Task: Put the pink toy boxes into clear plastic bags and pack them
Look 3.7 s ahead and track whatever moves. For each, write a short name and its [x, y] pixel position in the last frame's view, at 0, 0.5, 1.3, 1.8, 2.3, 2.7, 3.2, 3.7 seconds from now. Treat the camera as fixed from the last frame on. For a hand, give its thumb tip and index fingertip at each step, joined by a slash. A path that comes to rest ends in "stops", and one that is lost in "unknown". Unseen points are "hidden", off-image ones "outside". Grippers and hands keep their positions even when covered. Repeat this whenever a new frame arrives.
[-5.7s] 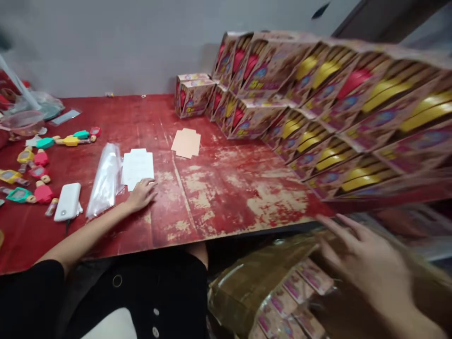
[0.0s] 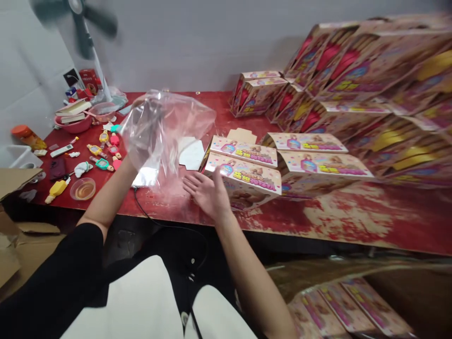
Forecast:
pink toy box: [242, 184] [241, 181] [246, 198] stops
pink toy box: [242, 153] [242, 153] [242, 153] [234, 151] [241, 141] stops
clear plastic bag: [168, 137] [241, 177] outside outside outside [377, 305] [430, 337] [342, 257]
left hand: [141, 110]/[156, 113] [209, 185]/[204, 156] [207, 191]/[207, 159] [221, 150]/[234, 130] outside/[438, 242] [380, 208]/[329, 204] [408, 248]/[420, 255] [343, 179]/[328, 185]

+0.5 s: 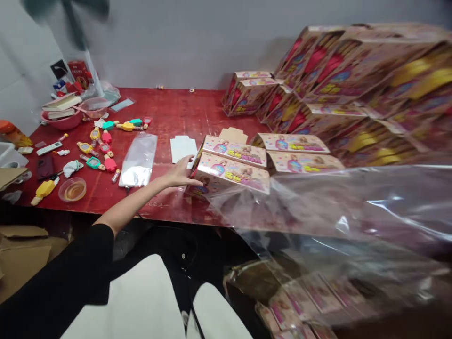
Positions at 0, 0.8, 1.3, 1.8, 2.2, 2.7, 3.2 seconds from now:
pink toy box: [230, 183] [233, 201] stops
clear plastic bag: [229, 180] outside outside [411, 265] [348, 299] [391, 326] [318, 254]
left hand: [199, 187]/[194, 158] [197, 193]/[196, 161] [211, 152]/[223, 131] [437, 258]/[398, 241] [351, 211]/[308, 206] [374, 246]/[383, 251] [320, 182]/[307, 186]

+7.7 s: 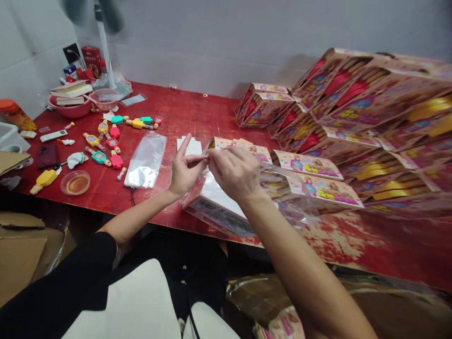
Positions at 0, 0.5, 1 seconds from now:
pink toy box: [222, 205] [222, 205] [248, 202]
clear plastic bag: [237, 200] [249, 199] [256, 203]
left hand: [213, 159]/[195, 134] [203, 149]/[198, 132] [223, 207]/[233, 204]

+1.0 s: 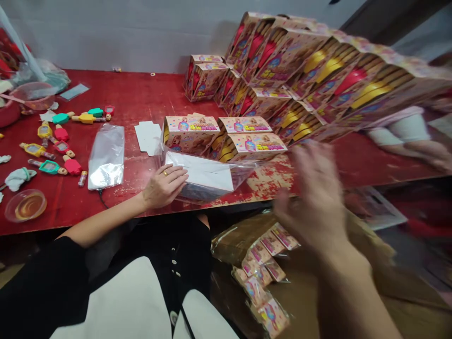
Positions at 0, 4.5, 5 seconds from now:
pink toy box: [191, 133] [196, 143] [185, 172]
left hand: [185, 188]/[192, 182] [178, 158]/[167, 136] [110, 146]/[113, 150]

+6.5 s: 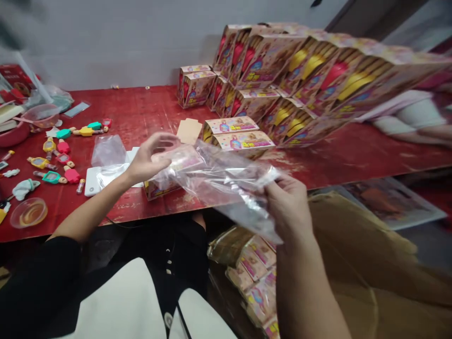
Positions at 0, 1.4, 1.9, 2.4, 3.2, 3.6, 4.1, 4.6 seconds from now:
pink toy box: [172, 172] [172, 172] [172, 172] [172, 172] [176, 175] [177, 178] [177, 185] [178, 204]
clear plastic bag: [226, 186] [241, 181] [174, 129] [176, 164] [177, 168] [177, 171] [181, 179] [189, 195]
left hand: [180, 159]/[181, 141] [196, 139]/[212, 133] [141, 125]/[149, 125] [142, 187]/[144, 186] [146, 198]/[143, 199] [145, 180]/[145, 189] unknown
right hand: [258, 169]/[256, 180] [290, 194]/[280, 175] [208, 126]/[201, 121] [205, 177]/[200, 166] [200, 196]/[192, 190] unknown

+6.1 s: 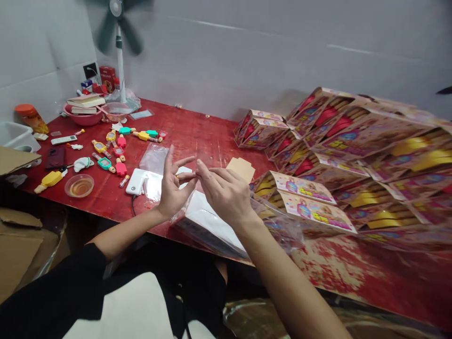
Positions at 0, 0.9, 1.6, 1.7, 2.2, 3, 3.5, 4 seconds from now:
pink toy box: [215, 224] [215, 224] [228, 223] [229, 223] [226, 224] [228, 223] [227, 224] [222, 221]
clear plastic bag: [230, 218] [245, 224] [237, 215] [237, 214] [232, 222] [238, 225] [229, 225] [223, 221]
left hand: [204, 178]/[176, 145] [197, 238]/[209, 238] [217, 222]/[219, 215] [217, 222]/[219, 215] [215, 226]/[218, 217] [204, 181]/[202, 192] [181, 203]/[172, 204] unknown

